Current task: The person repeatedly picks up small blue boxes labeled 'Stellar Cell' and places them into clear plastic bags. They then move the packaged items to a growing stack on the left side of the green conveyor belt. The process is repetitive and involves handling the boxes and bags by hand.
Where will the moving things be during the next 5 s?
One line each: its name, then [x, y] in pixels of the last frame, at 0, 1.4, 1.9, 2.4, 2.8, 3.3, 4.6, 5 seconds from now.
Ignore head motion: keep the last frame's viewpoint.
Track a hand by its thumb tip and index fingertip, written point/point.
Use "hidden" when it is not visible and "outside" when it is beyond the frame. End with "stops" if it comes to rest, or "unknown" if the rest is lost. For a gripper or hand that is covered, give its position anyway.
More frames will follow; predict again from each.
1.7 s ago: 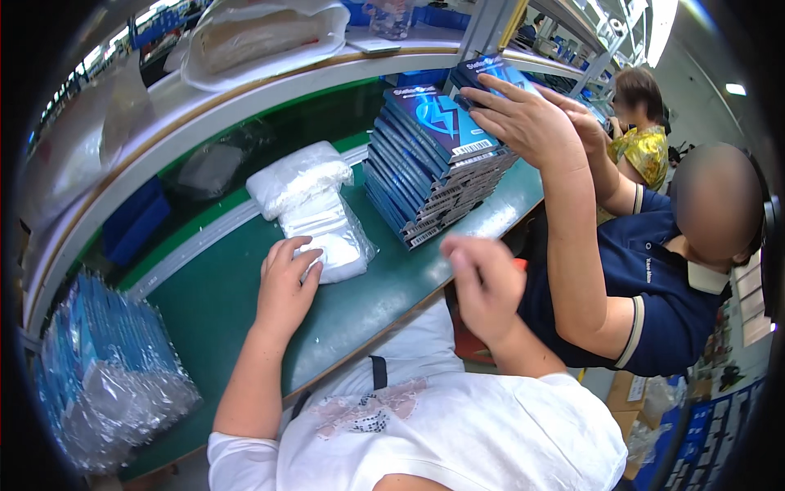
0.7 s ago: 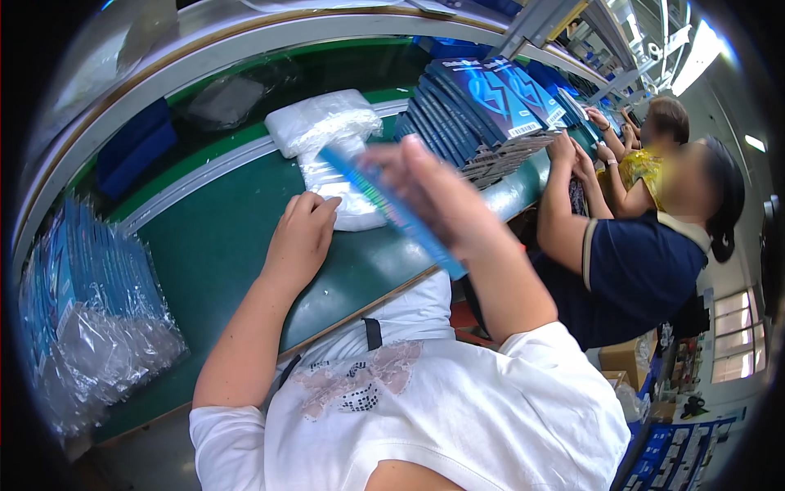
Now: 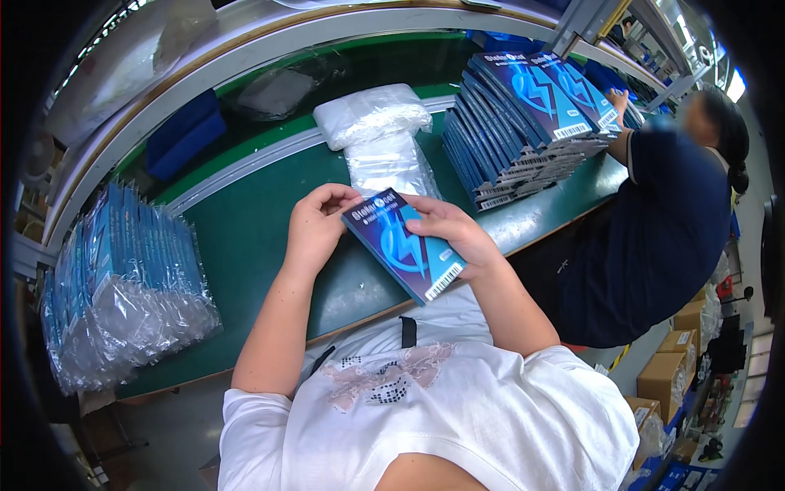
blue Stellar Cell box: [402, 245] [438, 232] [264, 221] [251, 243] stops
blue Stellar Cell box: [540, 96] [540, 96] [525, 76] [513, 62] [460, 196] [423, 221] [435, 152] [292, 179]
clear plastic bag: [385, 174] [429, 253] [263, 230] [253, 260] stops
clear plastic bag: hidden [391, 180] [391, 180] [391, 180] [386, 181] [395, 173] [446, 167] [298, 192]
left hand: [359, 207]/[359, 198] [379, 250]/[407, 247] [270, 254]/[252, 221] [372, 225]/[384, 209] [375, 209]/[382, 190] [382, 195]/[384, 186] [423, 221]/[434, 209] [319, 220]/[280, 172]
right hand: [412, 224]/[388, 205] [464, 220]/[452, 209] [465, 110]/[487, 60] [510, 87]/[531, 44] [477, 148]/[434, 150] [426, 210]/[403, 191] [488, 167]/[498, 134] [357, 300]/[326, 267]

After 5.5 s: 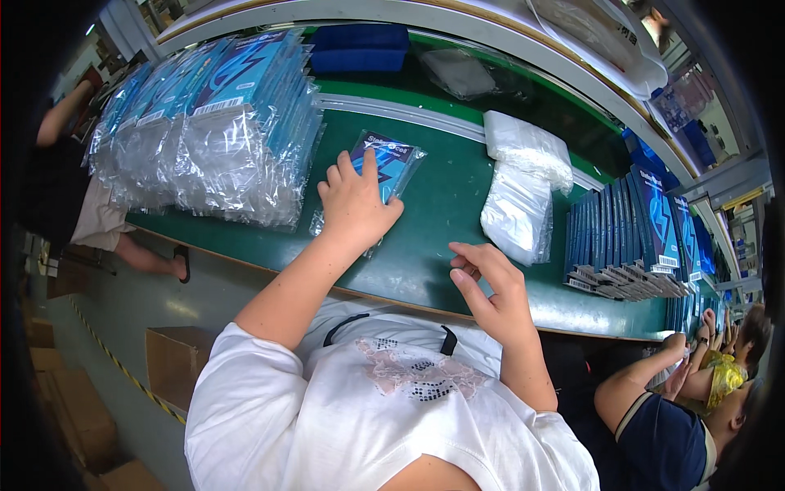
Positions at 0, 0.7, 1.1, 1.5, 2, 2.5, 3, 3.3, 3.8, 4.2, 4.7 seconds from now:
blue Stellar Cell box: [384, 166] [378, 175] [378, 175] [378, 175] [378, 175] [378, 175] [378, 175] [378, 175] [378, 175] [373, 180] [358, 157]
clear plastic bag: [378, 179] [372, 194] [372, 194] [372, 194] [372, 194] [372, 194] [372, 194] [372, 194] [372, 194] [367, 196] [353, 168]
stack of bagged blue boxes: [221, 133] [221, 133] [272, 123] [290, 116] [292, 122] [265, 129] [244, 130] [233, 128] [221, 123] [216, 130] [216, 130]
left hand: [389, 202]/[366, 151] [176, 222]/[186, 211] [178, 180]/[183, 168] [188, 159]/[191, 147] [179, 158]/[184, 146] [173, 172]/[184, 163] [171, 178]/[185, 169] [167, 172]/[180, 166] [156, 179]/[166, 169] [356, 269]/[345, 224] [357, 207]/[370, 176]
right hand: [458, 275]/[456, 248] [487, 255]/[482, 246] [487, 241]/[482, 236] [496, 233]/[492, 227] [504, 236]/[498, 231] [362, 135]/[354, 135] [297, 103]/[284, 124] [292, 110]/[295, 142] [295, 108]/[292, 127] [402, 178]/[423, 166] [419, 278]/[411, 228]

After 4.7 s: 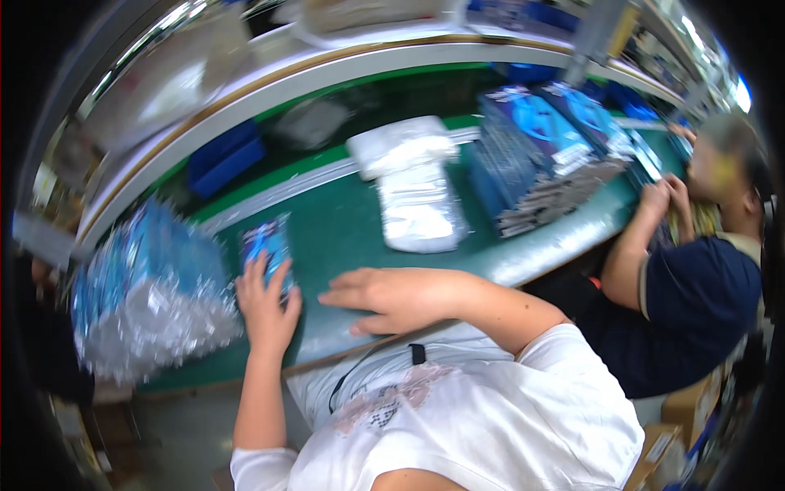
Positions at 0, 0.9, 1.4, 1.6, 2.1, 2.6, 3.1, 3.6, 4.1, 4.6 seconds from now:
blue Stellar Cell box: [540, 126] [629, 108] [595, 113] [586, 115] stops
blue Stellar Cell box: hidden [537, 125] [537, 125] [524, 113] [506, 203] [432, 274] [434, 273] [417, 257] [454, 259] [262, 243]
clear plastic bag: [420, 209] [420, 209] [420, 209] [420, 209] [421, 211] [420, 203] [420, 205] [411, 212] [449, 275] [268, 261]
left hand: [291, 292]/[285, 262] [396, 245]/[402, 234] [398, 245]/[402, 234] [400, 242]/[405, 231] [400, 241]/[400, 235] [391, 236]/[395, 228] [381, 231]/[384, 225] [401, 244]/[404, 233] [417, 271]/[446, 276] [282, 260]/[238, 226]
right hand: [356, 324]/[328, 288] [625, 96]/[647, 50] [551, 94]/[574, 55] [511, 140]/[527, 100] [505, 177]/[473, 191] [444, 264]/[424, 245] [442, 261]/[427, 237] [425, 261]/[432, 274] [476, 268]/[461, 267] [392, 327]/[373, 296]

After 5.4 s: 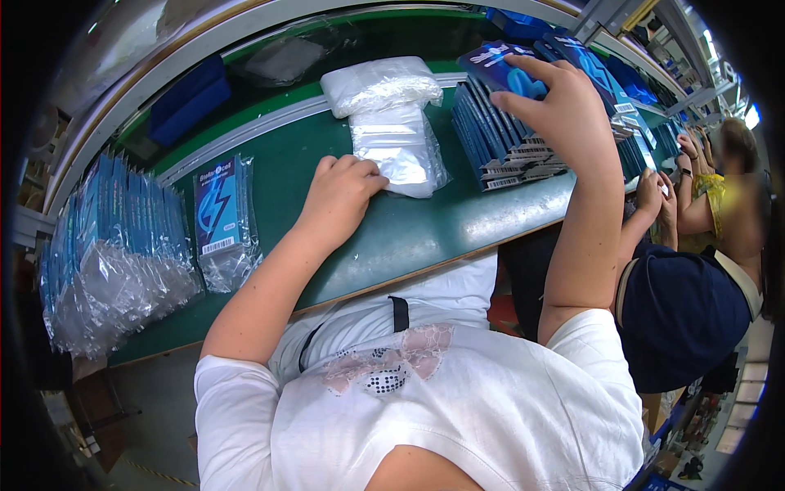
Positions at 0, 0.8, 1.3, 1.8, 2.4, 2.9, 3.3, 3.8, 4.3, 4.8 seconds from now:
blue Stellar Cell box: [509, 74] [404, 225] [410, 201] [397, 137] [192, 157] [222, 192] [215, 206] stops
blue Stellar Cell box: hidden [532, 85] [532, 85] [532, 85] [532, 85] [532, 85] [507, 74] [450, 221] [413, 224] [356, 214]
clear plastic bag: [396, 151] [398, 145] [401, 164] [398, 159] [192, 170] [229, 216] [222, 223] stops
clear plastic bag: hidden hidden hidden hidden [391, 155] [391, 155] [391, 155] [396, 153] [398, 146] [347, 171]
left hand: [367, 194]/[381, 182] [364, 179]/[369, 170] [373, 188]/[365, 170] [384, 215]/[415, 216] [211, 166]/[189, 148] [248, 197]/[198, 171] [371, 200]/[386, 184] [369, 186]/[375, 171] [351, 178]/[357, 172] [339, 186]/[344, 169]
right hand: [502, 99]/[518, 57] [416, 204]/[393, 180] [425, 190]/[429, 198] [412, 203]/[422, 149] [346, 306]/[309, 254] [494, 136]/[489, 115] [494, 96]/[523, 69] [458, 181]/[422, 178] [422, 202]/[408, 179] [374, 226]/[396, 212]

